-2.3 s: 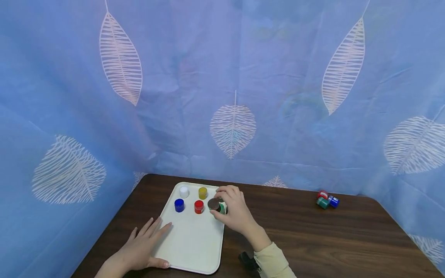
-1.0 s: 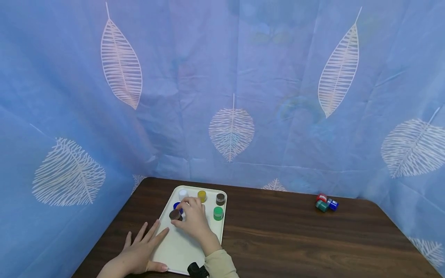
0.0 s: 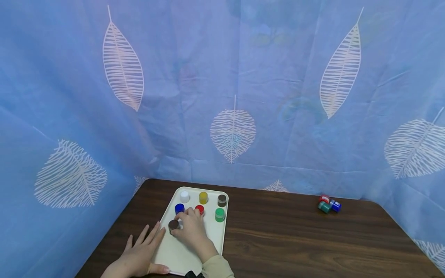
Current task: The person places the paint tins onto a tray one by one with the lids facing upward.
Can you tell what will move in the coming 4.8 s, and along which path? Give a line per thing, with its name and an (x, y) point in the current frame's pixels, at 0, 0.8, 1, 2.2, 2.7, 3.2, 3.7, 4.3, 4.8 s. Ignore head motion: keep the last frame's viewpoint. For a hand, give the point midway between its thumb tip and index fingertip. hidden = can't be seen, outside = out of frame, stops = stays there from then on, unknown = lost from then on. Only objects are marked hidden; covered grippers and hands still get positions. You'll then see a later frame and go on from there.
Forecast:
dark green paint tin: (325, 207) (325, 207) (325, 207) (325, 207) (325, 207) (326, 206) (325, 208) (324, 213) (316, 210)
right hand: (179, 227) (188, 217) (200, 211) (281, 201) (309, 203) (328, 203) (326, 206) (324, 211) (317, 209)

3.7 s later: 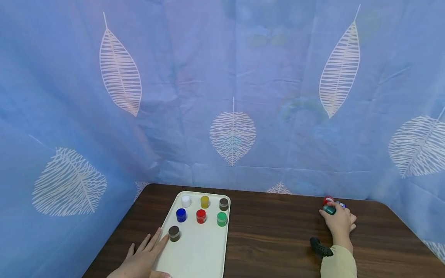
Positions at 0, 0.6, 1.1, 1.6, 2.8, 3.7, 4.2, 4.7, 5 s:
dark green paint tin: (329, 209) (328, 215) (319, 212) (312, 208) (274, 192) (229, 206) (216, 218) (206, 230) (201, 234)
right hand: (330, 207) (329, 213) (321, 211) (313, 207) (274, 193) (230, 207) (217, 220) (208, 232) (203, 235)

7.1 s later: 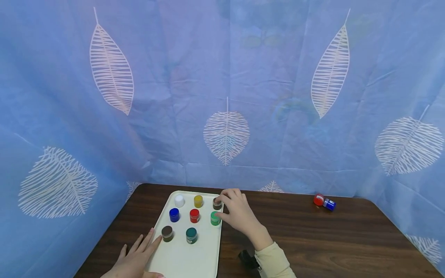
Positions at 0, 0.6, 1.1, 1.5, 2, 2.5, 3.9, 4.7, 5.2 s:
right hand: (220, 210) (241, 196) (262, 190) (280, 187) (301, 189) (322, 195) (334, 202) (332, 203) (332, 205)

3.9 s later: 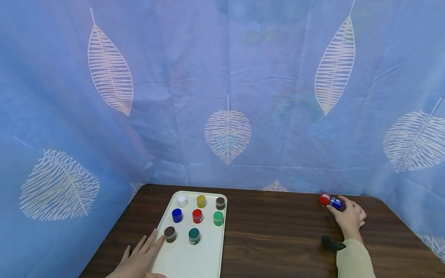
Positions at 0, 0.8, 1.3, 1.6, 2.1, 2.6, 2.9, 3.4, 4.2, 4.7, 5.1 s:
blue paint tin: (337, 203) (337, 205) (336, 207) (337, 209) (338, 212) (335, 204) (332, 200) (323, 195) (291, 193) (273, 197) (256, 205)
right hand: (341, 201) (339, 202) (339, 205) (341, 205) (345, 206) (340, 203) (337, 199) (328, 194) (296, 193) (277, 197) (260, 205)

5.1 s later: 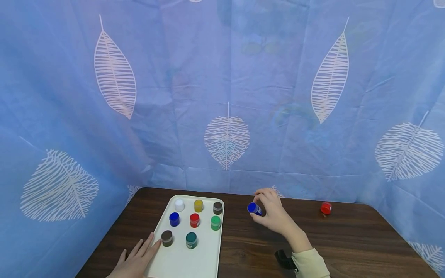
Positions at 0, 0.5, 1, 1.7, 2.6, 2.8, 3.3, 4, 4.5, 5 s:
blue paint tin: (254, 209) (234, 220) (217, 230) (211, 241) stops
right hand: (257, 210) (238, 222) (221, 232) (215, 241) (221, 236) (225, 230) (239, 215) (264, 200) (285, 194) (309, 194)

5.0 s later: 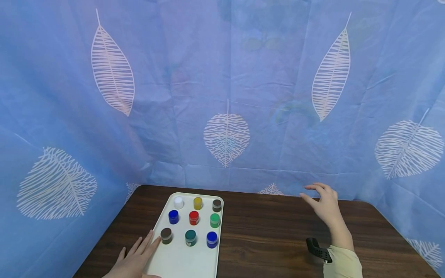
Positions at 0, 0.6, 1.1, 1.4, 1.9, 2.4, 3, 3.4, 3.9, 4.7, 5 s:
red paint tin: (325, 206) (325, 206) (325, 206) (326, 205) (325, 203) (324, 202) (324, 202) (325, 205) (327, 207) (310, 197) (301, 195)
right hand: (308, 192) (331, 200) (338, 204) (333, 204) (333, 205) (331, 206) (330, 205) (332, 206) (333, 206) (314, 198) (305, 196)

